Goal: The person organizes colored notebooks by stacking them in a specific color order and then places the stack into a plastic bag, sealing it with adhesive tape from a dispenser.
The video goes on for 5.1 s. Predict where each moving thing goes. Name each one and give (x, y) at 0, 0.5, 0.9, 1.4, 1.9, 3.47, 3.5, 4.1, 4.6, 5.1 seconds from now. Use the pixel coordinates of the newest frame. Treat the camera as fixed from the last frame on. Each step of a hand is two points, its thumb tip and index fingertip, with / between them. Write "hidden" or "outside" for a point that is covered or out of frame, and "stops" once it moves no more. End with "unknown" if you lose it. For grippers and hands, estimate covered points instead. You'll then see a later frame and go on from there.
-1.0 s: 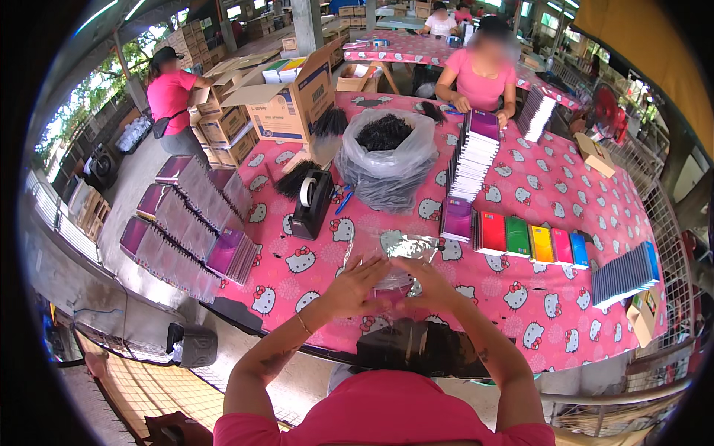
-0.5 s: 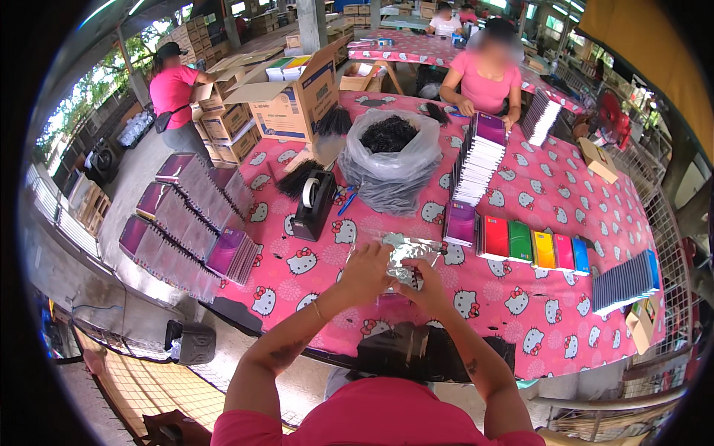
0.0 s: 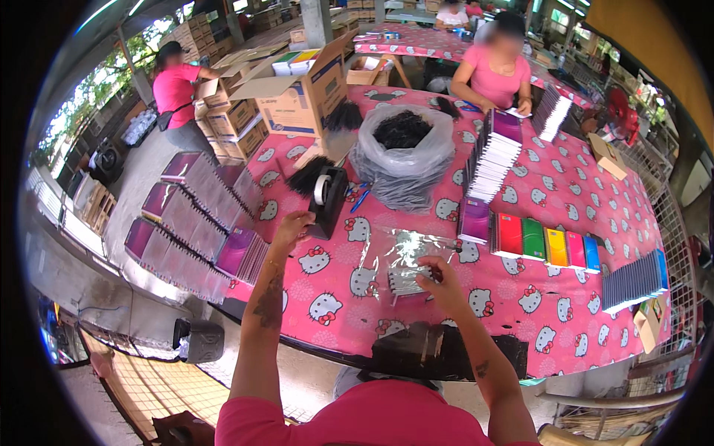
plastic-wrapped notebook stack with purple cover: (408, 278) (411, 278) (419, 283) (372, 287) (246, 228) (316, 262) stops
blue spiral notebook: (591, 253) (591, 253) (591, 253) (591, 253) (591, 253) (591, 253) (591, 253) (549, 298) (542, 298) (535, 298)
red spiral notebook: (509, 234) (509, 234) (509, 234) (509, 234) (509, 234) (518, 230) (518, 232) (540, 317) (540, 317) hidden
green spiral notebook: (533, 240) (533, 240) (533, 240) (533, 240) (533, 240) (545, 235) (545, 235) (541, 318) hidden hidden
yellow spiral notebook: (557, 246) (557, 246) (557, 246) (557, 246) (557, 246) (557, 246) (557, 246) (557, 246) (539, 306) (524, 315)
green spiral notebook: hidden hidden hidden hidden hidden hidden hidden (538, 238) (587, 240) (643, 289)
red spiral notebook: hidden hidden hidden hidden hidden hidden hidden (538, 231) (538, 231) (502, 232)
left hand: (312, 215)/(312, 215) (305, 225)/(301, 224) (407, 269)/(405, 265) (385, 294)/(362, 263) (272, 246)/(253, 212) (503, 253)/(511, 237) (502, 252)/(510, 236) (538, 298)/(524, 300) (544, 249)/(544, 238) (509, 248)/(496, 243)
right hand: (418, 279)/(421, 264) (419, 279)/(424, 259) (413, 279)/(420, 254) (392, 277)/(398, 259) (443, 287)/(444, 274) (528, 259)/(527, 243) (532, 263)/(531, 248) (549, 297)/(544, 289) (543, 321)/(543, 309) (564, 269)/(569, 255)

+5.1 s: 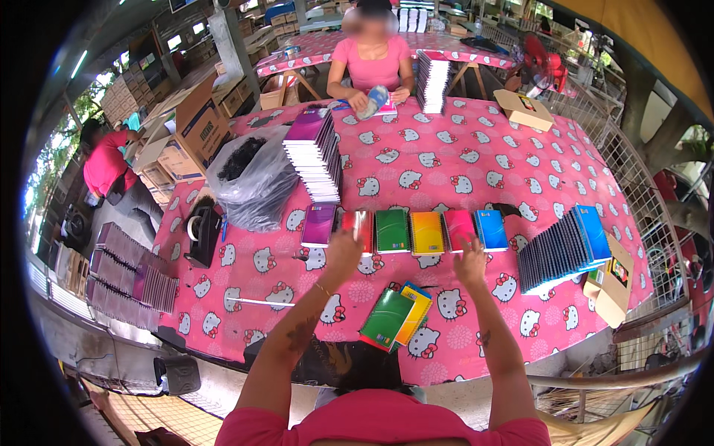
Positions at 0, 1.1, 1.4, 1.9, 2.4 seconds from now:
red spiral notebook: (356, 230) (388, 303) (387, 319) stops
blue spiral notebook: (491, 229) (417, 312) (402, 335) stops
left hand: (371, 245)/(357, 241) (376, 311)/(378, 283) (338, 240)/(319, 233) (324, 232)/(309, 233) (328, 234)/(317, 227)
right hand: (460, 254)/(463, 236) (418, 324)/(435, 301) (421, 332)/(440, 312) (410, 326)/(437, 305) (412, 325)/(432, 306)

